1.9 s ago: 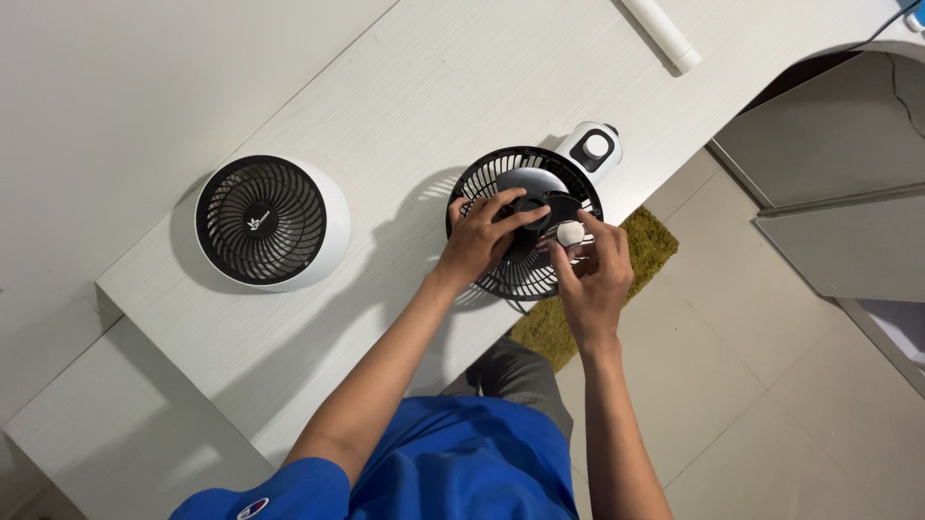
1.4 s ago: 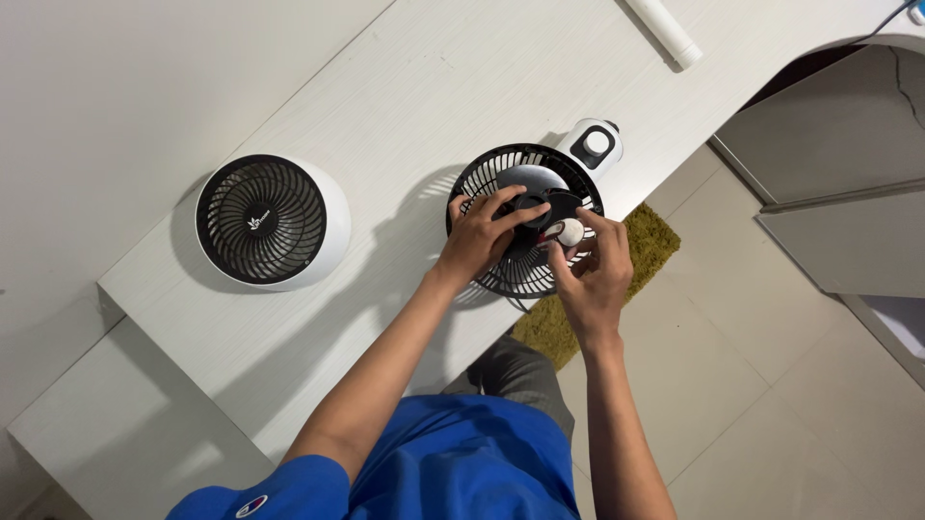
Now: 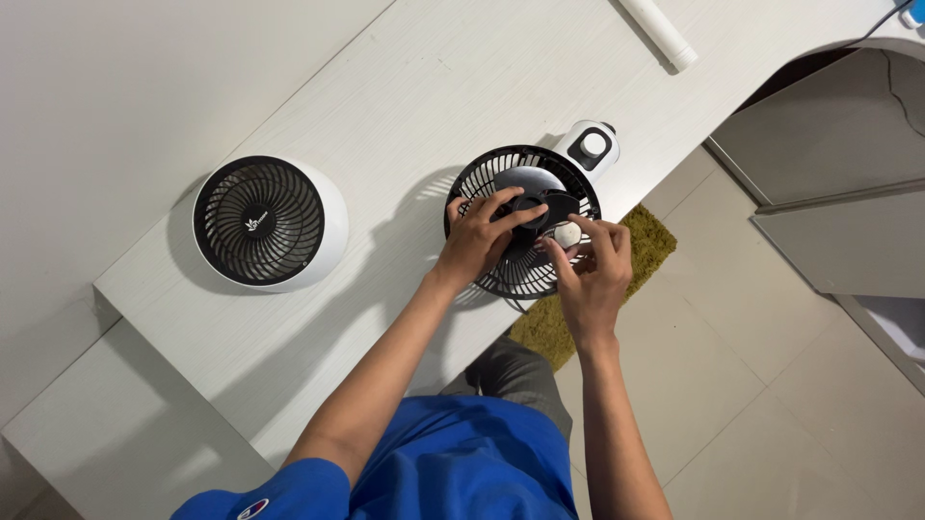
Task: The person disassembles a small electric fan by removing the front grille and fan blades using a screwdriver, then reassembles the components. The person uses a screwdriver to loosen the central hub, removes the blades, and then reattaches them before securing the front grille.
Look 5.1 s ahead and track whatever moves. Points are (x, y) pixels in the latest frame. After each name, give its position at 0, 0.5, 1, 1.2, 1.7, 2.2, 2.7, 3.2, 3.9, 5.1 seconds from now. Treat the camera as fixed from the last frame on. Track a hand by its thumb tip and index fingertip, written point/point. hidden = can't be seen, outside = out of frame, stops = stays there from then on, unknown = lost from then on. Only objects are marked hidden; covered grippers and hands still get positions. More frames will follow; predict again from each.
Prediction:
red and white screwdriver: (558, 235) (559, 233) (561, 233) (559, 235) (558, 232) (560, 238) (562, 242) (565, 249) (606, 288) (676, 185)
left hand: (512, 229)/(541, 211) (512, 229)/(542, 211) (510, 229)/(542, 211) (512, 228)/(543, 211) (515, 229)/(544, 212) (512, 229)/(544, 211) (518, 228)/(544, 210) (513, 232)/(542, 211) (506, 299)/(508, 276) (523, 196)/(526, 182)
right hand: (547, 241)/(570, 219) (553, 239)/(574, 216) (558, 241)/(576, 214) (545, 246)/(573, 214) (548, 243)/(574, 212) (547, 242)/(572, 218) (549, 245)/(574, 223) (556, 251)/(580, 229) (628, 287)/(650, 269) (720, 226)/(727, 207)

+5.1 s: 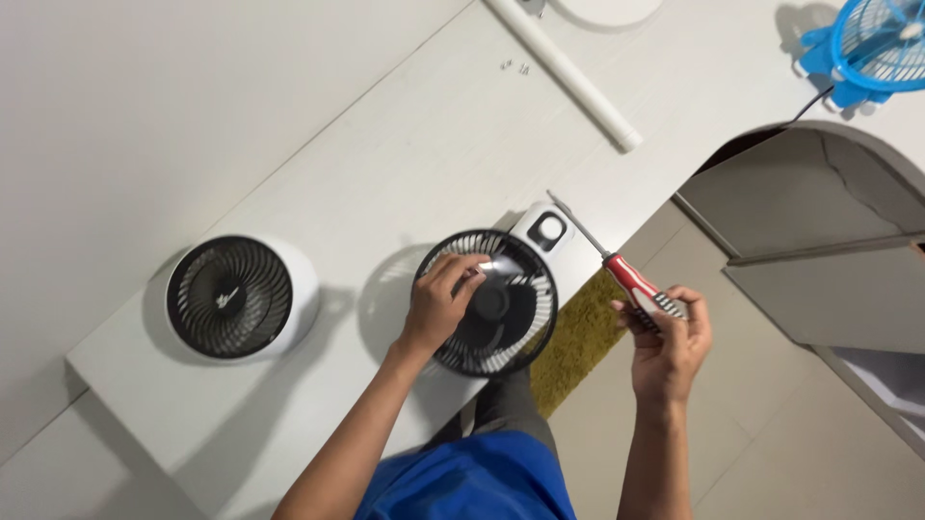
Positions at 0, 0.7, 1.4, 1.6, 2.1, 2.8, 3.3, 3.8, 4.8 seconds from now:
red and white screwdriver: (622, 270) (588, 152) (575, 144) (578, 142) (571, 180) (534, 295) (570, 275) (556, 282) (573, 276)
left hand: (483, 278)/(485, 264) (544, 145)/(542, 145) (537, 143)/(536, 130) (539, 151)/(535, 132) (540, 180)/(537, 169) (487, 336)/(446, 292) (474, 358)/(428, 326) (457, 361)/(431, 329) (444, 328)/(396, 309)
right hand: (662, 310)/(667, 292) (593, 188)/(599, 164) (573, 153)/(578, 147) (577, 151)/(581, 144) (571, 197)/(576, 189) (521, 309)/(529, 315) (552, 286)/(561, 288) (546, 296)/(553, 297) (554, 292)/(571, 298)

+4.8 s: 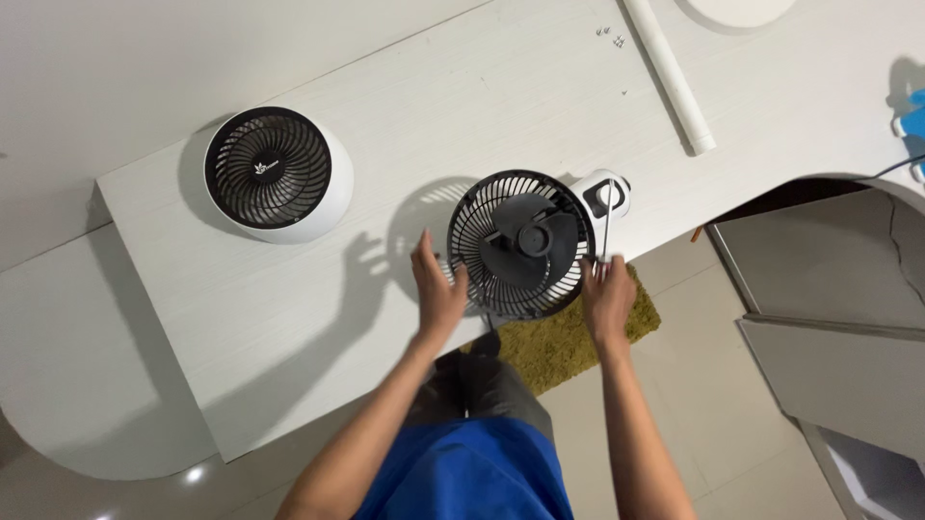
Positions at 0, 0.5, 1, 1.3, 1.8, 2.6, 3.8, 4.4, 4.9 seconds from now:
red and white screwdriver: (604, 253) (600, 261) (598, 197) (609, 242) (611, 257) (567, 317) (582, 265) (554, 200) (553, 205)
fan body with black blades and rear grille: (523, 244) (522, 247) (517, 237) (518, 235) (522, 239) (522, 249) (504, 226) (466, 208) (476, 205)
left hand: (464, 264)/(424, 230) (454, 235)/(451, 197) (466, 274)/(439, 245) (466, 215)/(447, 183) (456, 224)/(454, 209) (466, 290)/(459, 278) (449, 262)/(446, 250) (447, 270)/(438, 257) (470, 270)/(448, 263)
right hand: (580, 264)/(596, 274) (584, 281)/(586, 283) (588, 209)/(596, 214) (585, 254)/(601, 253) (595, 267)/(601, 268) (538, 313)/(551, 325) (558, 267)/(565, 272) (533, 205)/(548, 214) (539, 210)/(555, 213)

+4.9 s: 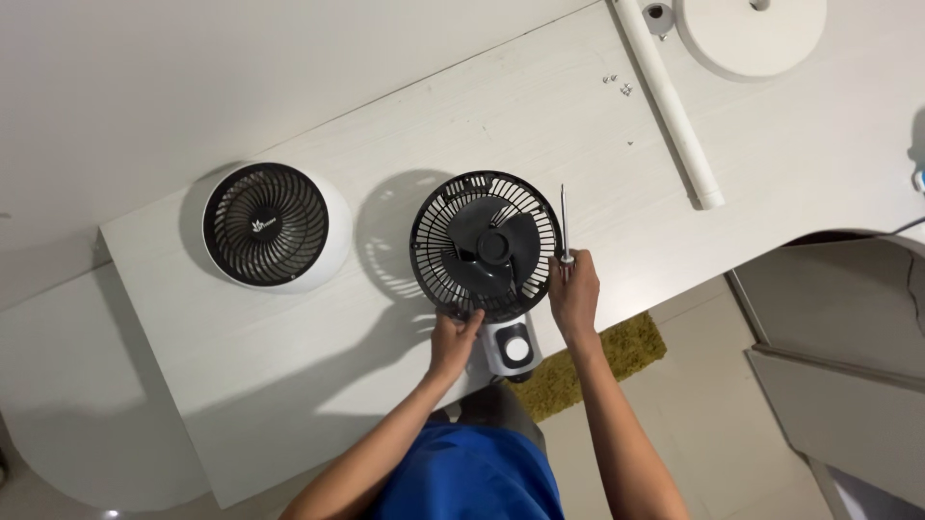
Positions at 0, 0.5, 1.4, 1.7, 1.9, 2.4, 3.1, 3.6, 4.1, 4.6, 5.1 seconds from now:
red and white screwdriver: (565, 256) (564, 280) stops
fan body with black blades and rear grille: (487, 248) (479, 254) (475, 249) (461, 248) (456, 244) (468, 254) (479, 259) (484, 260) (489, 265) (505, 266) (492, 264)
left hand: (480, 312)/(458, 301) (447, 312)/(401, 297) (459, 258)/(452, 227) (493, 266)/(470, 222) (485, 269)/(463, 228) (480, 273)/(461, 234) (490, 278)/(476, 237) (497, 279)/(481, 237) (508, 281)/(494, 238) (511, 253)/(523, 225) (450, 236)/(453, 217)
right hand: (551, 258)/(566, 260) (562, 293)/(574, 285) (529, 268)/(532, 253) (490, 286)/(493, 269) (492, 287)/(490, 266) (478, 280)/(494, 260) (490, 263)/(500, 251) (499, 264)/(510, 256) (507, 266)/(515, 260) (537, 269)/(557, 256) (484, 284)/(488, 227)

